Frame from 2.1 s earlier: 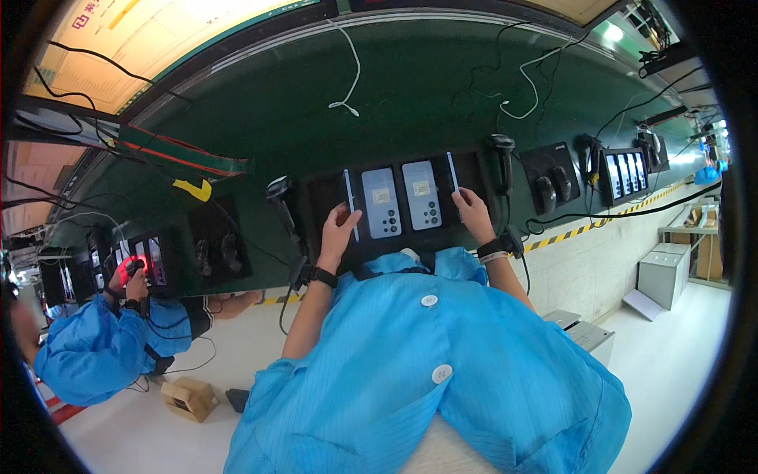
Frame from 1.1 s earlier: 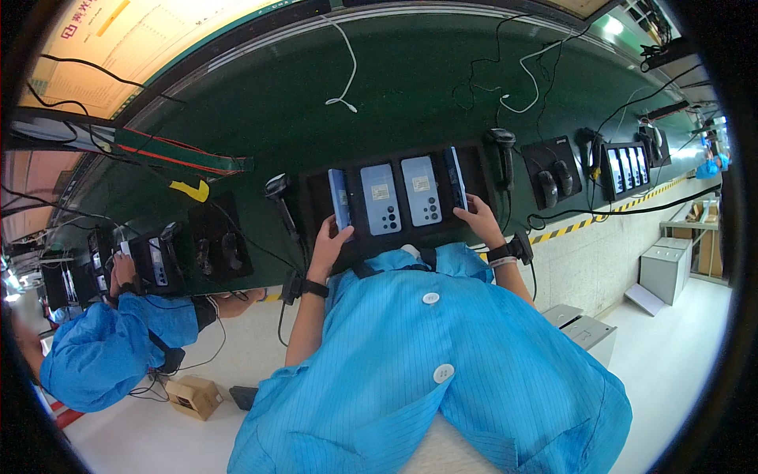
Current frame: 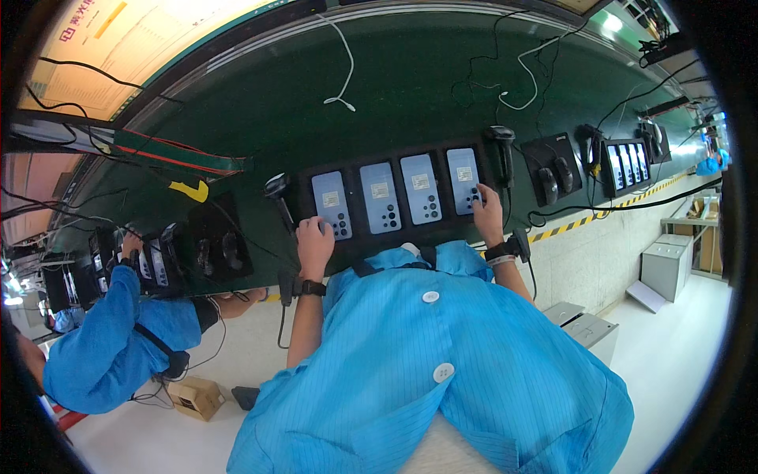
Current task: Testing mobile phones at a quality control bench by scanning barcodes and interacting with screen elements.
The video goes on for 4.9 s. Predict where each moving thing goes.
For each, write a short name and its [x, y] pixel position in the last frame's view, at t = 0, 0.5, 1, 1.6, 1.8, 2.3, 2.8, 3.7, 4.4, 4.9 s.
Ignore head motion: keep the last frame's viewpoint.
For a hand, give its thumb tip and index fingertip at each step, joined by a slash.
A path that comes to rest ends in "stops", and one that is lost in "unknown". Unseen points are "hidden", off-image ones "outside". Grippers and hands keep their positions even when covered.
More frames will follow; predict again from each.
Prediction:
left hand: [327, 225]/[318, 218] [347, 211]/[332, 192] [342, 211]/[327, 194] [335, 215]/[320, 198] [333, 215]/[313, 199] [322, 216]/[309, 202] [328, 215]/[315, 202] [346, 211]/[332, 198] [358, 220]/[336, 203] [364, 215]/[338, 200]
right hand: [477, 201]/[481, 185] [457, 195]/[467, 175] [463, 195]/[478, 173] [461, 191]/[479, 167] [466, 190]/[481, 168] [480, 183]/[488, 165] [480, 185]/[486, 174] [463, 189]/[469, 180] [447, 200]/[460, 184] [447, 198]/[459, 183]

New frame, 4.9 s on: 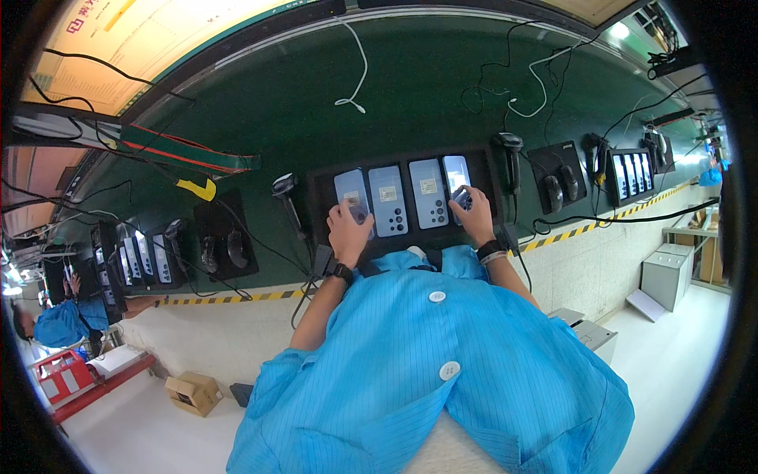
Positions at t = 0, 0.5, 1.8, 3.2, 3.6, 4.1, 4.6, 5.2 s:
right hand: [454, 203]/[466, 188] [451, 205]/[466, 186] [451, 203]/[472, 181] [454, 202]/[476, 178] [454, 202]/[476, 178] [454, 201]/[476, 176] [454, 202]/[469, 172] [454, 202]/[469, 171]

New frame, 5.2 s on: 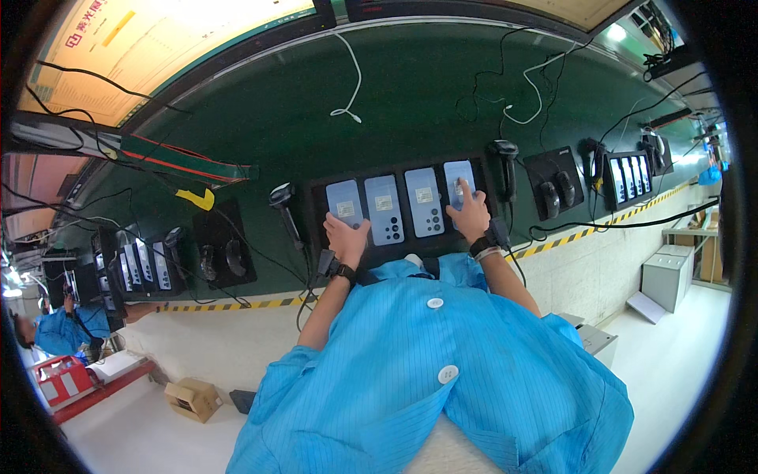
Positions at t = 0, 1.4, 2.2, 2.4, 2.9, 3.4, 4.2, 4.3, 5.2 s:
left hand: [366, 223]/[327, 214] [366, 223]/[328, 214] [366, 223]/[327, 213] [366, 222]/[327, 214] [366, 222]/[326, 213] [366, 223]/[327, 214] [354, 213]/[328, 212] [349, 211]/[329, 212] [342, 216]/[336, 214]
right hand: [450, 210]/[464, 179] [450, 211]/[463, 180] [450, 211]/[463, 180] [450, 211]/[463, 181] [449, 211]/[464, 179] [449, 211]/[464, 178] [448, 209]/[476, 180] stops

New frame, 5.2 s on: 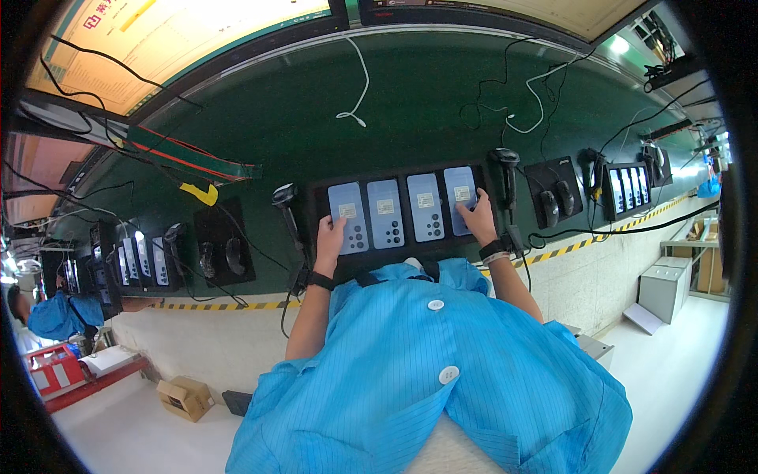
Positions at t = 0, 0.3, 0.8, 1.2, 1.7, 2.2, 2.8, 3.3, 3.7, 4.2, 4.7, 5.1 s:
left hand: [343, 218]/[337, 217] [348, 226]/[328, 217] [366, 233]/[338, 212] [365, 235]/[328, 207] [354, 237]/[318, 209] [355, 236]/[343, 226] [352, 254]/[345, 254] [436, 249]/[432, 250] [456, 270]/[448, 252] [454, 333]/[446, 333] [461, 381]/[460, 374] [453, 375]/[452, 367]
right hand: [459, 205]/[481, 189] [459, 208]/[480, 189] [450, 218]/[471, 197] [451, 217]/[472, 195] [461, 217]/[482, 196] [467, 216]/[478, 202] [482, 256]/[485, 266] [516, 290]/[511, 297] [540, 329]/[536, 332] [533, 289]/[530, 290] [484, 324]/[486, 319] [461, 309]/[461, 304]

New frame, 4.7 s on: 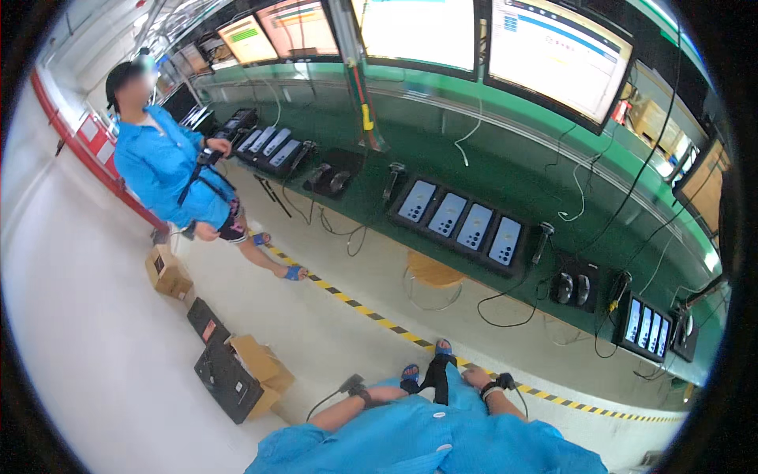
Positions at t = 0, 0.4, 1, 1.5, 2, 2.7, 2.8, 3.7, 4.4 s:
left hand: [407, 400]/[409, 400] [405, 390]/[408, 389] [410, 313]/[405, 316] [420, 305]/[409, 308] [425, 316]/[418, 320] [424, 325]/[416, 326] [425, 326]/[417, 328] [490, 244]/[494, 243] [514, 296]/[510, 292]
right hand: [460, 377]/[463, 378] [453, 332]/[456, 334] [494, 298]/[503, 295] [499, 298]/[507, 301] [497, 296]/[503, 300] [504, 297]/[508, 300] [503, 297]/[508, 299] [514, 308]/[513, 309] [515, 349]/[514, 350]

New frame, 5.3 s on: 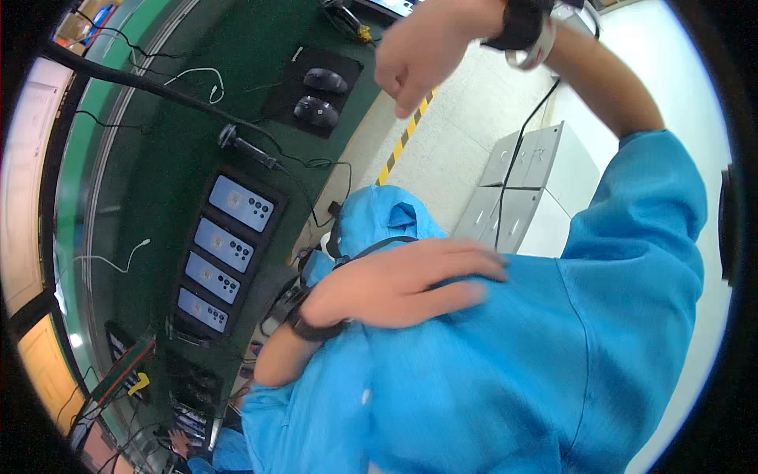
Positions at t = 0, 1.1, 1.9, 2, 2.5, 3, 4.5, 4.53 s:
left hand: [478, 293]/[497, 268] [303, 333]/[311, 343] [327, 327]/[332, 327] [326, 327]/[331, 327] [354, 341]/[356, 338] [215, 286]/[214, 282] [129, 286]/[128, 292] [130, 284]/[129, 290]
right hand: [392, 103]/[423, 81] [419, 170]/[426, 168] [444, 175]/[453, 169] [448, 178]/[455, 172] [336, 225]/[343, 207] [241, 327]/[240, 317] [231, 255]/[237, 250] [219, 260]/[224, 256]

